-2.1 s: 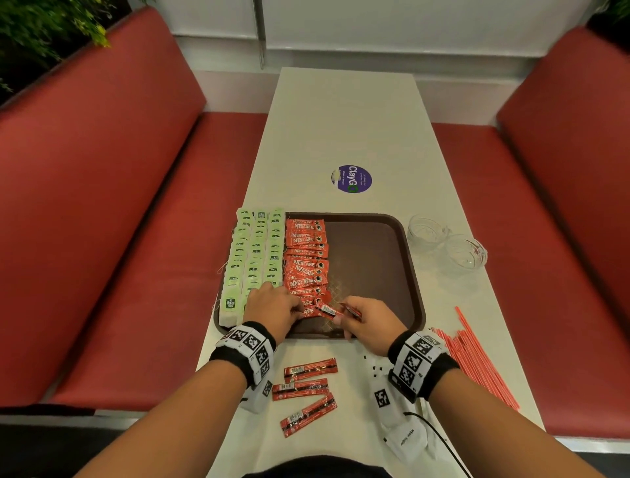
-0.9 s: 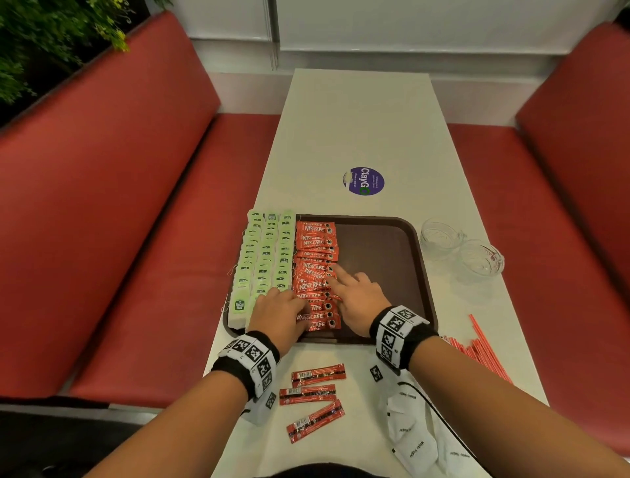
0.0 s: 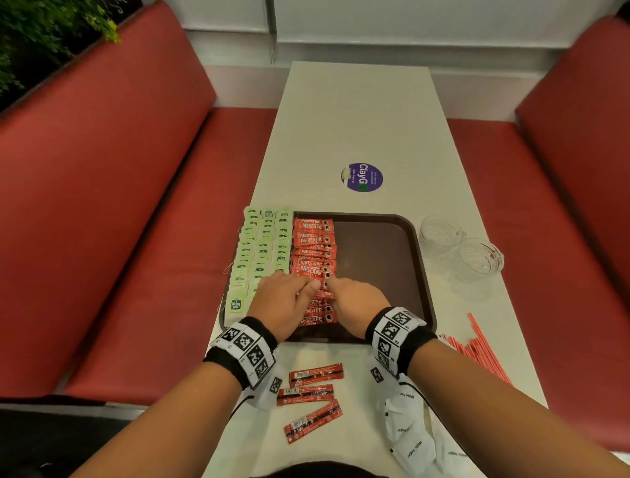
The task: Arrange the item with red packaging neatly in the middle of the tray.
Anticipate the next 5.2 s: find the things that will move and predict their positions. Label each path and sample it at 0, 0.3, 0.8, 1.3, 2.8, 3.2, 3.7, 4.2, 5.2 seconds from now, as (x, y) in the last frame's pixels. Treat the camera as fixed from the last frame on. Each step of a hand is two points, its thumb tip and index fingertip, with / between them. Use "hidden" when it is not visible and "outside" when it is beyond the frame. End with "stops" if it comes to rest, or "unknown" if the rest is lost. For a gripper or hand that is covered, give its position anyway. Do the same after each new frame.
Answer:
red Nescafe sachet: (305, 394) (305, 394) (305, 394) (305, 394) (348, 301) (348, 303) (338, 314) (318, 321) hidden
left hand: (317, 281)/(316, 291) (312, 301)/(315, 294) (309, 318)/(306, 314) (320, 352)/(308, 346) (308, 320)/(307, 318) (313, 320)/(312, 318) (325, 306)/(326, 299) (311, 313)/(312, 325) (306, 317)/(307, 306)
right hand: (330, 297)/(328, 293) (324, 310)/(325, 295) (324, 370)/(326, 353) (347, 370)/(346, 375) (344, 309)/(350, 310) (351, 311)/(354, 316) (336, 319)/(332, 317) (333, 322)/(330, 320) (336, 311)/(334, 292)

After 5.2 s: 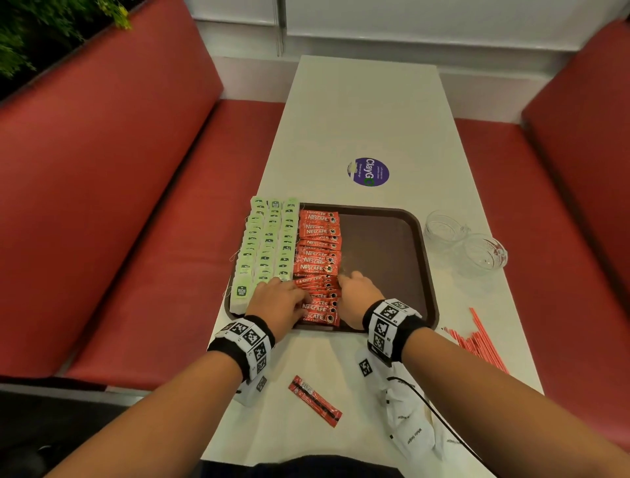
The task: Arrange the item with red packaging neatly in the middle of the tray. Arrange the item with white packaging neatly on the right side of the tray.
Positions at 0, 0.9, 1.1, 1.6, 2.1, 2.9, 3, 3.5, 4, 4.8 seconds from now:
red Nescafe sachet: (315, 400) (319, 340) (316, 322) (320, 318) (320, 318) (320, 318) (320, 318) hidden hidden hidden
bunch of white sugar packets: hidden hidden hidden hidden hidden hidden hidden (399, 347) (408, 348) (408, 310)
left hand: (311, 305)/(312, 295) (312, 341)/(307, 341) (312, 333)/(306, 326) (310, 314)/(309, 312) (313, 308)/(312, 305) (318, 313)/(316, 288) (319, 311)/(316, 288) (383, 330)/(375, 319) (383, 342)/(391, 346) (399, 336)/(390, 337)
right hand: (340, 301)/(338, 282) (323, 344)/(332, 361) (327, 329)/(326, 325) (336, 303)/(341, 291) (322, 302)/(316, 273) (324, 277)/(338, 253) (324, 278)/(337, 252) (400, 309)/(398, 307) (422, 358)/(424, 343) (395, 321)/(391, 296)

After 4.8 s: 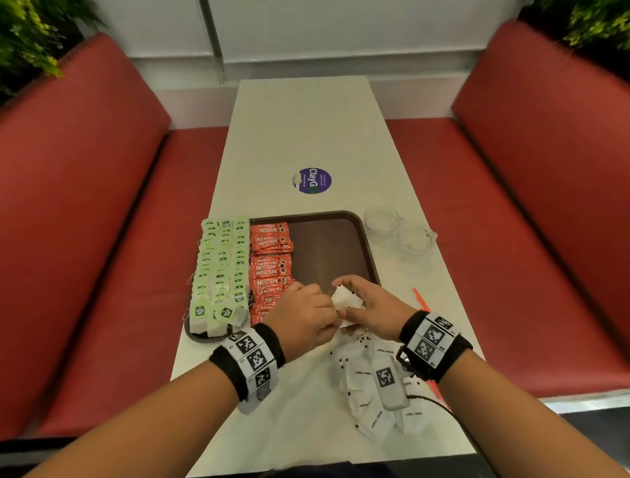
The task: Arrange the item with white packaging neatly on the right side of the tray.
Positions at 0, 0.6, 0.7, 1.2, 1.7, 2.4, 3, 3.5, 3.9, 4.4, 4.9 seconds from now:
bunch of white sugar packets: (345, 300) (294, 292) (298, 289) (355, 282) (358, 277) (349, 252) (350, 246) (344, 240) (354, 250) (355, 251) (352, 245)
white sugar packet: hidden hidden hidden (326, 251) (338, 250) (305, 223) (312, 230) (310, 222) (308, 214) stops
white sugar packet: hidden hidden hidden hidden hidden hidden hidden hidden (333, 238) (330, 236) (307, 231)
left hand: (341, 324)/(334, 327) (284, 279)/(286, 279) (283, 279)/(287, 277) (315, 257)/(315, 249) (338, 260)/(335, 250) (297, 223)/(295, 224) (304, 231)/(302, 230) (322, 206)/(322, 211) (330, 232)/(335, 226) (327, 235)/(321, 241) (303, 224)/(294, 229)
right hand: (338, 312)/(332, 291) (295, 284)/(284, 274) (298, 282)/(293, 280) (349, 265)/(337, 263) (342, 263)/(342, 264) (347, 253)/(342, 235) (352, 243)/(345, 231) (346, 235)/(341, 225) (341, 235)/(348, 229) (338, 238)/(338, 242) (353, 245)/(346, 223)

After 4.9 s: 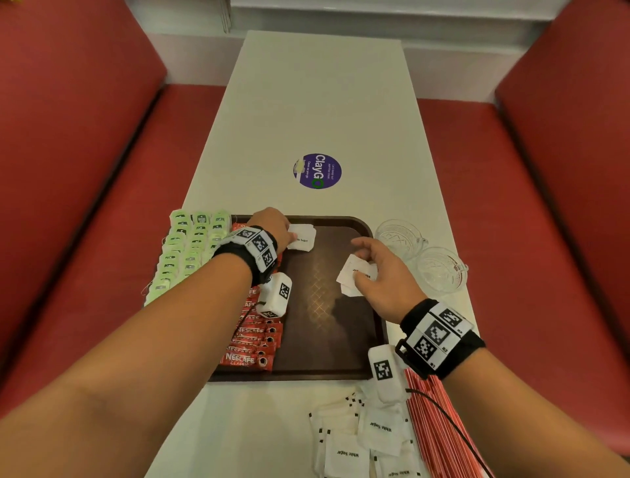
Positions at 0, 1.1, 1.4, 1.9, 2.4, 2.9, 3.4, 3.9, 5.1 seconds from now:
bunch of white sugar packets: (354, 275) (349, 272) (351, 286) (355, 296) (364, 301) (347, 289) hidden hidden hidden
white sugar packet: hidden hidden (338, 266) (328, 255) (300, 242) (301, 245) hidden hidden hidden
white sugar packet: hidden hidden hidden hidden hidden hidden (336, 270) (295, 230) (297, 251)
left hand: (296, 231)/(285, 235) (335, 221)/(332, 224) (333, 263)/(337, 257) (332, 269)/(319, 265) (298, 241)/(291, 235) (299, 245)/(284, 228) (329, 252)/(323, 254) (287, 229)/(289, 226) (371, 410)/(373, 380)
right hand: (356, 274)/(350, 243) (350, 264)/(347, 263) (343, 263)/(344, 260) (334, 264)/(335, 265) (356, 271)/(354, 287) (348, 285)/(336, 269) (343, 271)/(345, 264) (341, 293)/(344, 287) (396, 387)/(383, 384)

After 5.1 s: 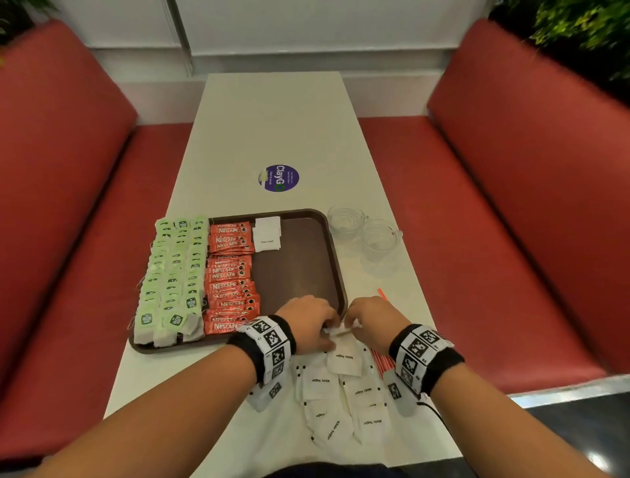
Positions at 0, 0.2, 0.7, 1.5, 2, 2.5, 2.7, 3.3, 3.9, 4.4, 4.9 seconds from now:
bunch of white sugar packets: (342, 330) (341, 327) (336, 317) (314, 275) (316, 264) (317, 262) (320, 252) (318, 242) (318, 240) (319, 237) (327, 236)
white sugar packet: hidden hidden hidden hidden (286, 261) (293, 253) (297, 244) (267, 245) (270, 245) hidden hidden
white sugar packet: hidden hidden hidden hidden hidden hidden hidden hidden hidden (302, 229) (267, 244)
left hand: (335, 344)/(336, 325) (336, 331)/(334, 323) (331, 316)/(335, 308) (317, 281)/(300, 274) (284, 261)/(280, 257) (291, 251)/(289, 249) (295, 244)/(291, 238) (263, 246)/(251, 238) (265, 242)/(258, 241) (299, 237)/(297, 235) (259, 252)/(254, 237)
right hand: (355, 327)/(345, 328) (349, 321)/(343, 323) (345, 295)/(336, 295) (308, 278)/(312, 271) (320, 257)/(324, 259) (308, 248)/(301, 244) (304, 245)/(304, 244) (316, 246)/(309, 235) (313, 243)/(311, 240) (304, 241)/(305, 237) (328, 242)/(312, 234)

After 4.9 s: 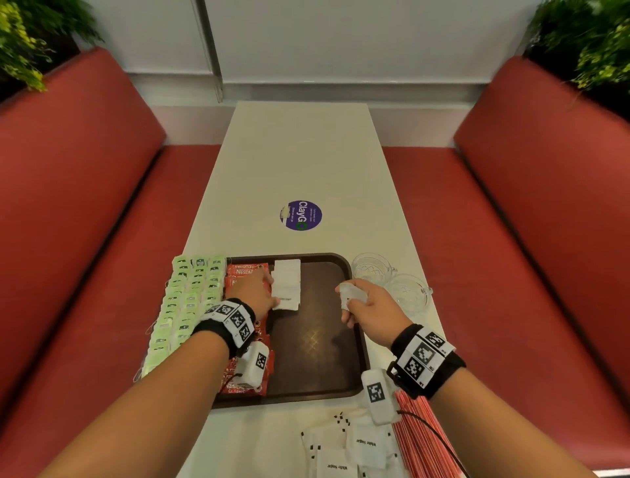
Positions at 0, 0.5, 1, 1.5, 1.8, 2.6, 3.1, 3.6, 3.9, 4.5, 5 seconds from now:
white sugar packet: hidden hidden hidden (329, 302) (292, 281) (291, 304) (293, 313) (293, 313) hidden hidden hidden
white sugar packet: hidden hidden hidden hidden hidden hidden hidden (299, 297) (286, 310) (296, 315) hidden
left hand: (277, 301)/(272, 284) (289, 286)/(271, 273) (306, 288)/(274, 267) (323, 297)/(324, 296) (280, 278)/(281, 280) (289, 295)/(279, 289) (322, 271)/(314, 282) (288, 293)/(287, 296) (277, 308)/(272, 307) (305, 307)/(280, 302) (316, 313)/(294, 313)
right hand: (353, 303)/(335, 292) (356, 307)/(338, 298) (356, 309)/(341, 296) (329, 307)/(329, 299) (342, 293)/(333, 299) (349, 309)/(344, 298) (339, 306)/(341, 296) (348, 348)/(352, 332) (349, 394)/(357, 379) (360, 449)/(362, 414) (363, 430)/(367, 421)

